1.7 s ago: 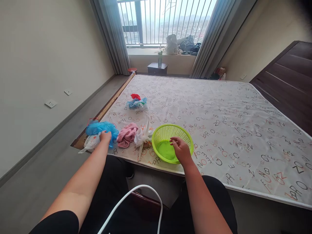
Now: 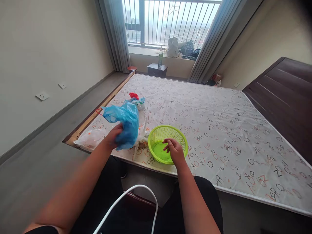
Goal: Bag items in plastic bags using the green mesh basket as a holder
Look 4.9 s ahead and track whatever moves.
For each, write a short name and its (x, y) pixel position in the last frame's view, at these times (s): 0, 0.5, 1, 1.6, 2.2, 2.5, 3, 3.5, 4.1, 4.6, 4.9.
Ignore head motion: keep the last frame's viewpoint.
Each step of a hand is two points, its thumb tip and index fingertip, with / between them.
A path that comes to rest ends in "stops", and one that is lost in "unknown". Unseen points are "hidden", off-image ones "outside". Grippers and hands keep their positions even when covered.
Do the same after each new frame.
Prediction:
blue plastic bag with red drawstring: (125, 124) (161, 143) (146, 150) (155, 177) (151, 177) (149, 188) (151, 184) (161, 177) (152, 186) (136, 201) (138, 205)
left hand: (121, 122)/(123, 123) (144, 152)/(147, 149) (137, 140)/(144, 137) (151, 168)/(153, 162) (126, 139)/(139, 139) (136, 162)/(142, 139) (139, 152)/(142, 150) (144, 150)/(148, 145) (134, 167)/(138, 157) (70, 216)/(66, 213) outside
right hand: (169, 140)/(165, 140) (168, 141)/(169, 134) (149, 163)/(148, 150) (171, 164)/(174, 149) (184, 161)/(182, 155) (181, 162)/(178, 156) (182, 164)/(178, 157) (197, 159)/(197, 156) (184, 170)/(184, 164) (168, 182)/(166, 171) (164, 185)/(161, 176)

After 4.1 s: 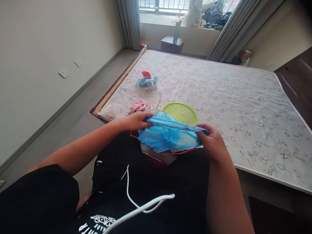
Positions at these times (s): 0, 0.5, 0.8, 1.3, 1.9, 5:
blue plastic bag with red drawstring: (169, 135) (159, 142) (160, 146) (179, 138) (196, 127) (180, 119)
left hand: (154, 125)/(156, 120) (109, 153)/(105, 152) (103, 163)/(101, 163) (166, 136)/(166, 126) (187, 130)/(183, 126) (171, 109)/(169, 107)
right hand: (195, 129)/(194, 127) (180, 137)/(178, 131) (176, 140)/(174, 135) (204, 112)/(202, 111) (236, 92)/(232, 92) unknown

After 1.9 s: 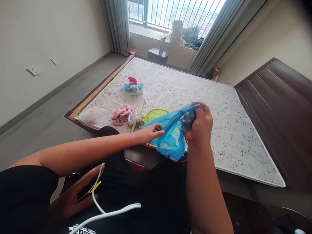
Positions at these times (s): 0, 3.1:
blue plastic bag with red drawstring: (172, 132) (162, 125)
left hand: (165, 135)/(162, 132) (153, 115)/(152, 113)

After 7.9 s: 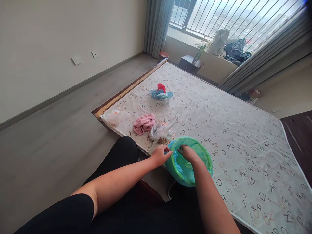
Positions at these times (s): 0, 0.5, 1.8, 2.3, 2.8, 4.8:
blue plastic bag with red drawstring: (187, 162) (186, 164) (185, 161) (186, 162) (186, 159) (185, 156)
white plastic bag with orange print: (115, 117) (115, 117) (115, 117) (115, 117) (116, 117) (157, 164)
left hand: (172, 153)/(170, 153) (173, 157)/(170, 159) (175, 152)/(171, 144) (172, 151)/(171, 141) (118, 120)/(113, 116) (160, 155)/(162, 156)
right hand: (178, 152)/(179, 152) (178, 154)/(180, 156) (203, 168)/(200, 164) unknown

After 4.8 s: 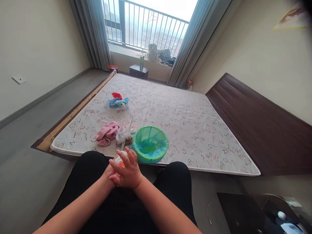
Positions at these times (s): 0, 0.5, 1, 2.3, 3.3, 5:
blue plastic bag with red drawstring: (151, 145) (151, 145) (151, 145) (151, 145) (146, 147) (137, 151)
green mesh basket: (151, 144) (151, 144) (151, 144) (151, 144) (146, 146) (138, 149)
white plastic bag with orange print: (120, 161) (124, 163) (121, 162) (145, 148) (144, 149) (141, 152)
left hand: (121, 153)/(123, 152) (123, 155)/(129, 154) (124, 150)/(124, 154) (134, 156)/(132, 155) (131, 140)/(128, 141) (123, 146)/(122, 140)
right hand: (110, 176)/(111, 162) (127, 157)/(125, 160) (122, 171)/(119, 161) (143, 145)/(144, 141) (140, 164)/(133, 156) (152, 149)/(153, 148)

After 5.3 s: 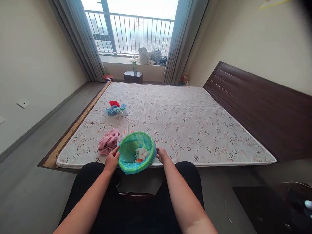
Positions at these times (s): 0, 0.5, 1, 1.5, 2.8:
blue plastic bag with red drawstring: (137, 153) (135, 153) (140, 150) (145, 151) (150, 163)
green mesh basket: (137, 152) (135, 152) (140, 150) (145, 153) (151, 163)
white plastic bag with orange print: (141, 155) (141, 153) (145, 152) (144, 156) (150, 160)
left hand: (120, 152)/(119, 147) (119, 153)/(117, 148) (123, 150)/(123, 146) (125, 147)/(126, 144) (133, 142)/(134, 138)
right hand: (155, 147)/(157, 148) (152, 156)/(155, 155) (160, 147)/(161, 146) (161, 149)/(165, 142) (171, 148)/(171, 144)

